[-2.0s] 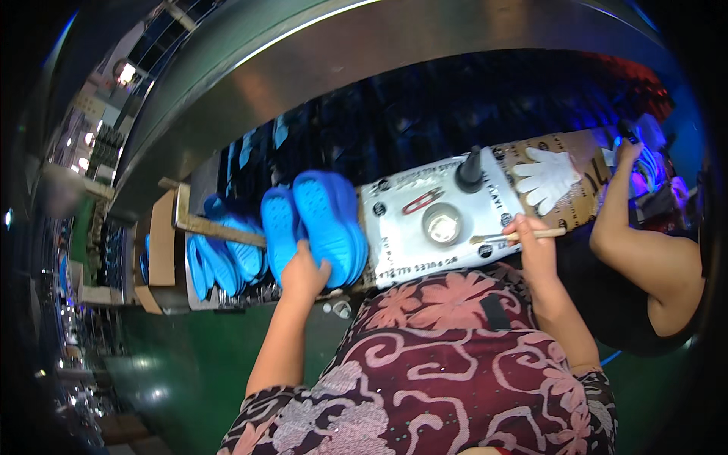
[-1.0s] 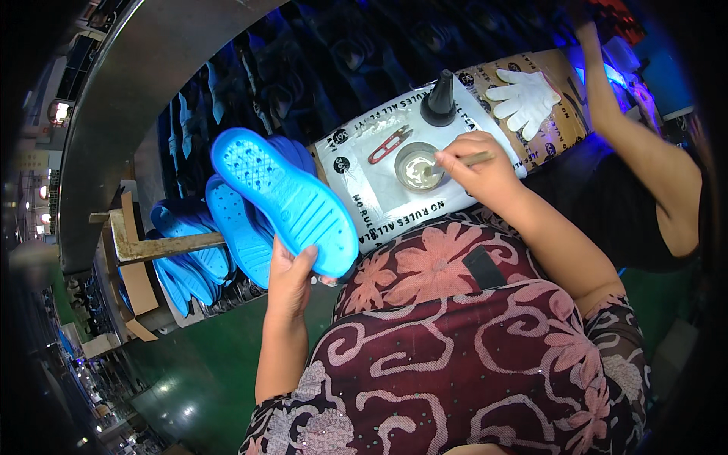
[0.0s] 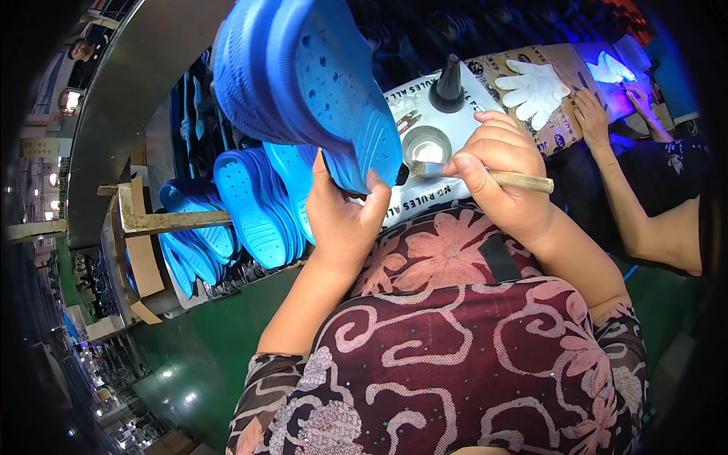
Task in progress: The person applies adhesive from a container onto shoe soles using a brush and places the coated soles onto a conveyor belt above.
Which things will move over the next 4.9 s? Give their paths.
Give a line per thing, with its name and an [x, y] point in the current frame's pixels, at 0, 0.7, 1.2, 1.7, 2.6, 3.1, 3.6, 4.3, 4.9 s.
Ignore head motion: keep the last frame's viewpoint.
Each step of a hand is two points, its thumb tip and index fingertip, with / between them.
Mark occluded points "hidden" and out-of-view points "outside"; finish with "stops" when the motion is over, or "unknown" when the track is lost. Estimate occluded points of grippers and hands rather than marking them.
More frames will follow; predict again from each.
wooden-handled glue brush: [478, 176] [472, 184] [471, 183] [487, 192] [561, 169] [520, 156] [510, 154] [473, 183] [467, 172]
blue shoe sole: [250, 210] [250, 210] [250, 210] [250, 210] [250, 210] [250, 210] [223, 222] [310, 97] [344, 103]
right hand: [451, 168]/[458, 170] [441, 180]/[455, 178] [438, 177]/[452, 176] [457, 180]/[472, 180] [553, 153]/[555, 166] [512, 138]/[509, 154] [506, 131]/[496, 153] [442, 172]/[454, 177] [439, 164]/[452, 170]

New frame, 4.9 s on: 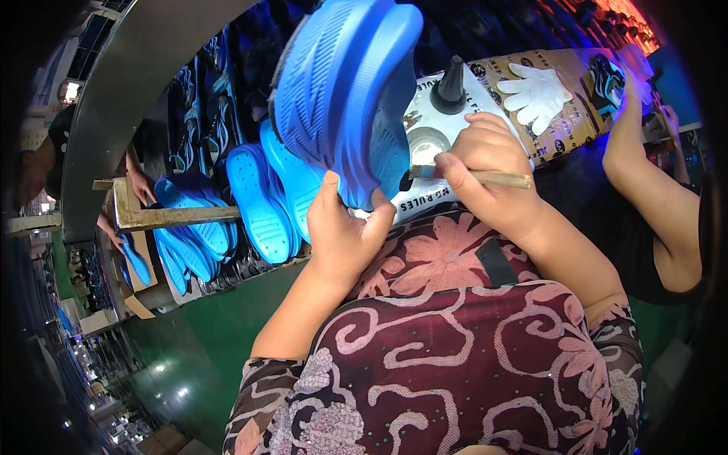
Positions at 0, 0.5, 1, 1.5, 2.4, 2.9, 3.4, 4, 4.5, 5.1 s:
wooden-handled glue brush: [469, 176] [473, 186] [467, 186] [479, 179] [553, 174] [590, 180] [541, 168] [520, 148] [461, 142] [491, 151]
blue shoe sole: [347, 102] [322, 105] [339, 106] [398, 103] [416, 31] hidden hidden hidden hidden hidden
blue shoe sole: [293, 176] [293, 176] [293, 176] [293, 176] [293, 176] [293, 176] [293, 176] [302, 179] [286, 175] [276, 109]
left hand: [377, 193]/[359, 163] [380, 186]/[353, 156] [381, 187]/[353, 154] [386, 193]/[358, 148] [386, 176]/[376, 111] unknown
right hand: [440, 168]/[454, 174] [439, 181]/[452, 184] [443, 172]/[448, 181] [448, 167]/[457, 174] [542, 151]/[536, 168] [581, 157]/[572, 168] [530, 149]/[521, 165] [505, 131]/[497, 145] [441, 137]/[448, 145] [475, 127]/[467, 149]

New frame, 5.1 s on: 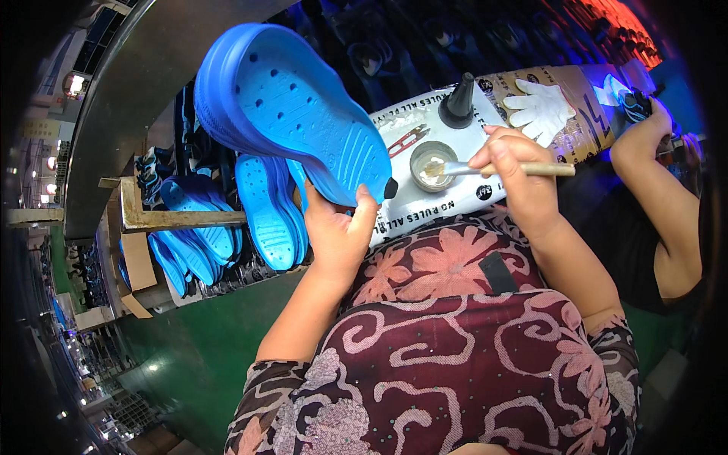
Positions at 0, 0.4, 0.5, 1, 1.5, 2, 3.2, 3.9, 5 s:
wooden-handled glue brush: [500, 168] [466, 193] [473, 191] [476, 187] [468, 202] [464, 201] [587, 192] [514, 172] [481, 192]
blue shoe sole: [296, 116] [303, 104] [307, 105] [311, 109] [307, 105] [314, 112] hidden hidden hidden
blue shoe sole: [267, 214] [267, 214] [267, 214] [267, 214] [267, 214] [267, 214] [267, 214] [265, 207] [327, 115]
left hand: [363, 188]/[331, 161] [380, 188]/[340, 155] [380, 190]/[340, 156] [379, 189]/[341, 156] [382, 184]/[342, 151] [387, 191]/[335, 156] unknown
right hand: [486, 145]/[478, 165] [436, 183]/[446, 185] [445, 181]/[454, 186] [441, 182]/[453, 184] [436, 194]/[450, 197] [428, 195]/[444, 193] [581, 171]/[573, 181] [503, 155]/[496, 173] [447, 182]/[458, 191]

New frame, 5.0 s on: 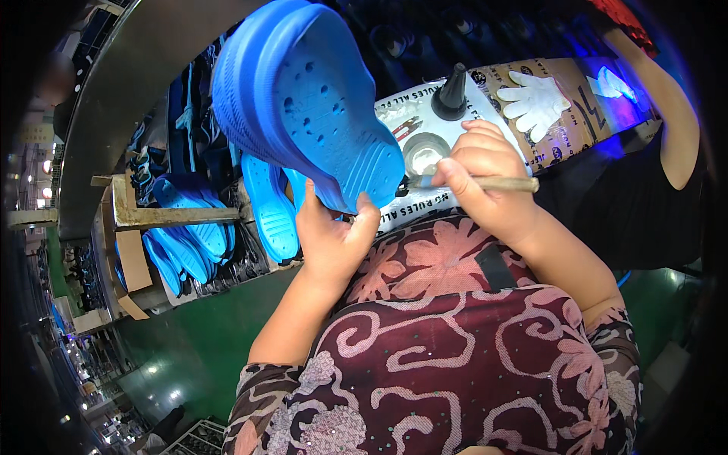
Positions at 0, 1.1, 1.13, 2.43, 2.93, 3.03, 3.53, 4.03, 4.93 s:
wooden-handled glue brush: [471, 182] [462, 202] [465, 202] [530, 190] [578, 191] [576, 189] [558, 183] [527, 168] [456, 155]
blue shoe sole: [309, 108] [346, 120] [347, 119] [267, 74] hidden hidden hidden hidden hidden
blue shoe sole: [298, 191] [298, 191] [298, 191] [298, 191] [298, 191] [298, 191] [298, 191] [298, 191] [321, 190]
left hand: [363, 196]/[340, 163] [376, 200]/[361, 173] [376, 201]/[360, 173] [360, 172]/[334, 135] unknown
right hand: [436, 173]/[447, 183] [427, 196]/[440, 195] [428, 197]/[442, 196] [511, 170]/[504, 184] [569, 169]/[561, 183] [569, 168]/[560, 181] [552, 163]/[543, 177] [520, 146]/[508, 167] [438, 151]/[444, 154]

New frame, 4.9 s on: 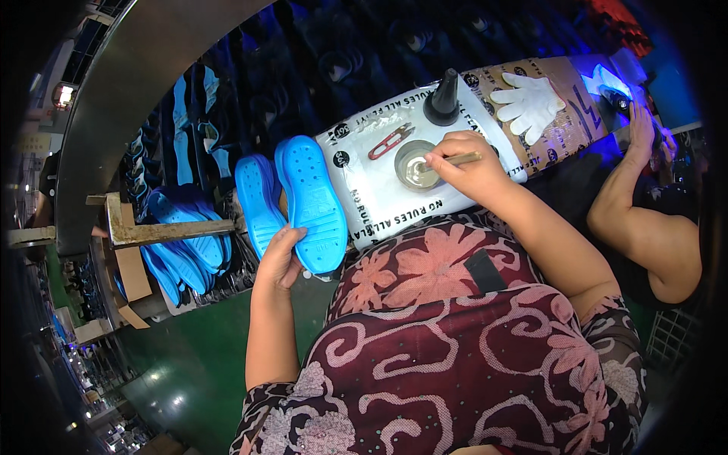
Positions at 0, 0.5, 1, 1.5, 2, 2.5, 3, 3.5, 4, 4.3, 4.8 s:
wooden-handled glue brush: [449, 162] [450, 160] [488, 168] [467, 187] [459, 200] [454, 211] [448, 212] [517, 181] [561, 185] [556, 181] [491, 175]
blue shoe sole: [312, 205] [306, 184] [273, 137] [273, 125] [268, 129] [252, 134] [271, 140] [270, 93] hidden hidden hidden
blue shoe sole: [258, 205] [258, 205] [258, 205] [258, 205] [258, 205] [258, 205] [258, 205] [258, 205] [258, 205] [258, 205] [261, 219]
left hand: [303, 228]/[309, 217] [326, 228]/[318, 201] [348, 197]/[314, 169] [358, 193]/[320, 165] [362, 194]/[325, 167] [366, 196]/[322, 170] [370, 199]/[355, 181] [356, 199]/[302, 134] unknown
right hand: [431, 158]/[437, 161] [433, 157]/[439, 160] [476, 140]/[460, 160] [433, 177]/[440, 188] [427, 188]/[435, 191] [424, 201]/[431, 204] [415, 205]/[425, 201] [485, 168]/[498, 180] [546, 168]/[548, 178] [543, 165]/[540, 177] [481, 162]/[477, 175]

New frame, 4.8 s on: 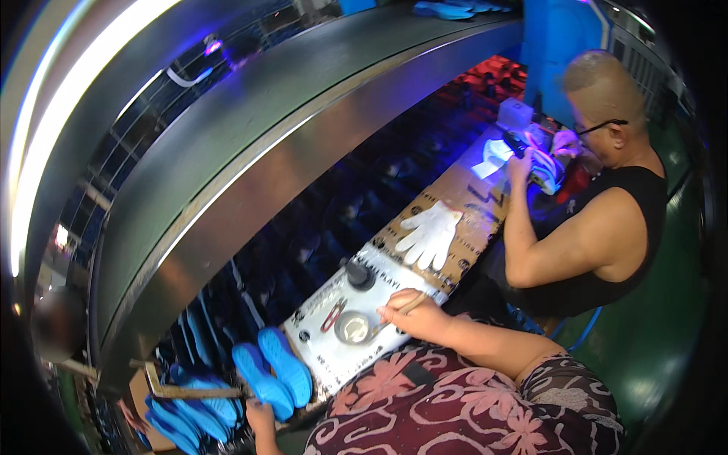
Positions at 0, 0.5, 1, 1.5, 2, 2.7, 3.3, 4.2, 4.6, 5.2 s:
wooden-handled glue brush: [396, 316] [403, 307] [361, 344] [364, 347] [365, 351] [361, 347] [422, 315] [450, 299] [411, 310] [368, 320]
blue shoe sole: [262, 381] [260, 365] [253, 330] [256, 328] [251, 331] [256, 332] [279, 308] [459, 10] hidden hidden
left hand: [266, 403]/[257, 400] [276, 384]/[279, 376] [310, 362]/[291, 347] [316, 363]/[294, 347] [317, 363]/[298, 351] [319, 362]/[310, 355] [309, 369]/[297, 331] [324, 321]/[315, 309] [289, 382]/[275, 374] [303, 394]/[307, 391]
right hand: [382, 312]/[388, 319] [387, 300]/[393, 313] [339, 344]/[350, 349] [341, 348]/[353, 347] [345, 353]/[355, 351] [342, 347]/[351, 349] [402, 307]/[408, 317] [433, 292]/[434, 303] [393, 307]/[397, 319] [356, 320]/[364, 322]

